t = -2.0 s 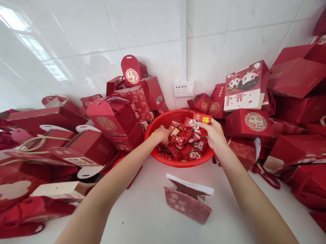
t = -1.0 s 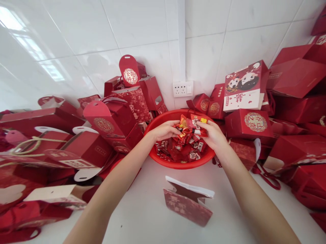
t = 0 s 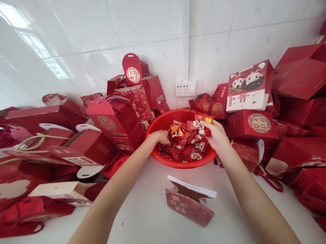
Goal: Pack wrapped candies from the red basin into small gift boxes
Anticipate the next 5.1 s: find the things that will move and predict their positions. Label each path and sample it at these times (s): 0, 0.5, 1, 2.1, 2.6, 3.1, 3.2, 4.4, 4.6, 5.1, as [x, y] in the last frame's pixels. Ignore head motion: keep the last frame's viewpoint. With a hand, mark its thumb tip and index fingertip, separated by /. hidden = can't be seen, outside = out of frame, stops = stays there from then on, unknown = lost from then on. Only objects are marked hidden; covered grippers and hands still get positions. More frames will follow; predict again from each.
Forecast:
left hand: [169, 145]/[168, 143] [178, 157]/[183, 150] [176, 151]/[175, 152] [172, 155]/[177, 159] [185, 167]/[180, 163] [184, 149]/[179, 149] [183, 137]/[178, 139] [183, 144]/[188, 131] [180, 139]/[186, 128] [178, 131]/[185, 122]

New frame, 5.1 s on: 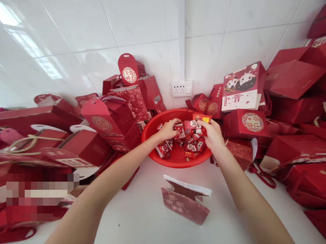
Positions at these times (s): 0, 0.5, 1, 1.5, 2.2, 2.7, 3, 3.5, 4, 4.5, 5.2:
small orange-red candy packet: hidden hidden hidden hidden hidden hidden hidden [180, 119] [190, 116] [192, 121] [194, 118]
left hand: [175, 131]/[182, 122] [186, 124]/[188, 127] [191, 125]/[187, 129] [185, 157]/[194, 144] [178, 140]/[184, 136] [182, 153]/[190, 149] [184, 159]/[190, 156] [185, 119]/[187, 114] [189, 124]/[196, 117] [189, 129]/[193, 113] [185, 141]/[190, 137]

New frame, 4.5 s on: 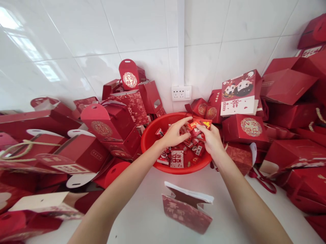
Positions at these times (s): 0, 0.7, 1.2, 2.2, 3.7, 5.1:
red floral paper gift box: [187, 209] [187, 209] [187, 209] [187, 209] [182, 191] [179, 197]
bunch of red candy packets: [200, 127] [202, 125] [204, 129] [199, 135] [219, 130] [204, 145]
small orange-red candy packet: [192, 125] [195, 123] [197, 127] [193, 132] [213, 123] [190, 149]
left hand: [189, 133]/[193, 118] [185, 146]/[190, 141] [171, 136]/[178, 131] [170, 139]/[170, 133] [175, 184]/[177, 188] [183, 154]/[186, 153]
right hand: [195, 124]/[198, 122] [197, 122]/[201, 121] [198, 126]/[195, 122] [194, 130]/[189, 126] [212, 121]/[209, 118] [192, 148]/[191, 135]

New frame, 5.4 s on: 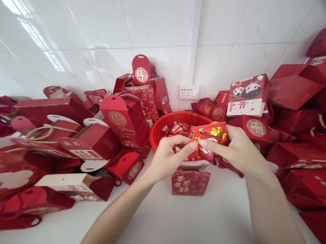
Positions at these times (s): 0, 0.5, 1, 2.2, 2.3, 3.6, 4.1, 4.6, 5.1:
bunch of red candy packets: [210, 139] [208, 139] [209, 138] [211, 137] [212, 137] [214, 137] [217, 136] [238, 133] [224, 137]
left hand: [200, 143]/[199, 150] [197, 142]/[196, 150] [199, 143]/[200, 142] [194, 140]/[195, 132] [195, 140]/[194, 132] [195, 142]/[193, 135] [192, 140]/[193, 133] [191, 146]/[201, 144] [191, 146]/[198, 141]
right hand: [197, 140]/[195, 132] [195, 140]/[195, 133] [197, 137]/[196, 130] [199, 138]/[197, 129] [199, 138]/[198, 129] [203, 138]/[201, 131] [205, 136]/[203, 130] [222, 132]/[224, 124] [212, 137]/[208, 131]

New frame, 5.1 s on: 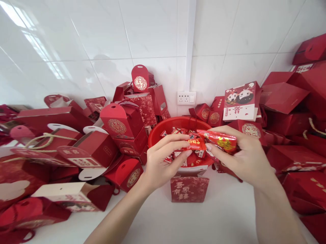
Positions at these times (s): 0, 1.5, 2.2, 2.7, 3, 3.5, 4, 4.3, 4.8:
bunch of red candy packets: [219, 142] [225, 141] [228, 138] [232, 140] [226, 144] [207, 151] [205, 156] [191, 181] hidden
small orange-red candy packet: [196, 143] [193, 165] [196, 164] hidden hidden hidden hidden hidden hidden
left hand: [189, 151]/[194, 147] [190, 164]/[191, 162] [191, 166]/[193, 171] [179, 169]/[186, 178] [183, 181]/[188, 177] [184, 188]/[191, 173] [186, 192]/[189, 176] [186, 195]/[185, 180] [186, 189]/[200, 181]
right hand: [208, 142]/[204, 137] [211, 140]/[210, 132] [215, 139]/[214, 131] [214, 143]/[217, 133] [215, 145]/[211, 134] [196, 157]/[195, 150] [195, 147]/[195, 150] [187, 183]/[188, 188] [201, 171]/[193, 156]

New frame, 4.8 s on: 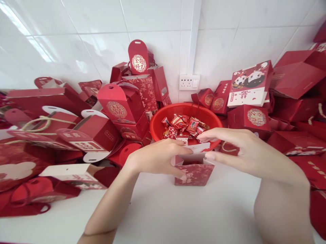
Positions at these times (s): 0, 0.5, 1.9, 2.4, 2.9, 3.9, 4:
red floral paper gift box: [194, 171] [199, 146] [199, 145] [185, 169] [203, 172] [214, 154] [205, 153]
left hand: [189, 170]/[202, 163] [181, 126]/[179, 102] [183, 120]/[185, 125] [170, 114]/[177, 121] [186, 118]/[185, 125] [186, 126]/[189, 123] [182, 123]/[185, 118]
right hand: [206, 153]/[197, 139] [202, 131]/[196, 111] [208, 122]/[202, 125] [177, 168]/[176, 136] [197, 149]/[193, 136] [240, 132]/[240, 136] [231, 137]/[228, 138]

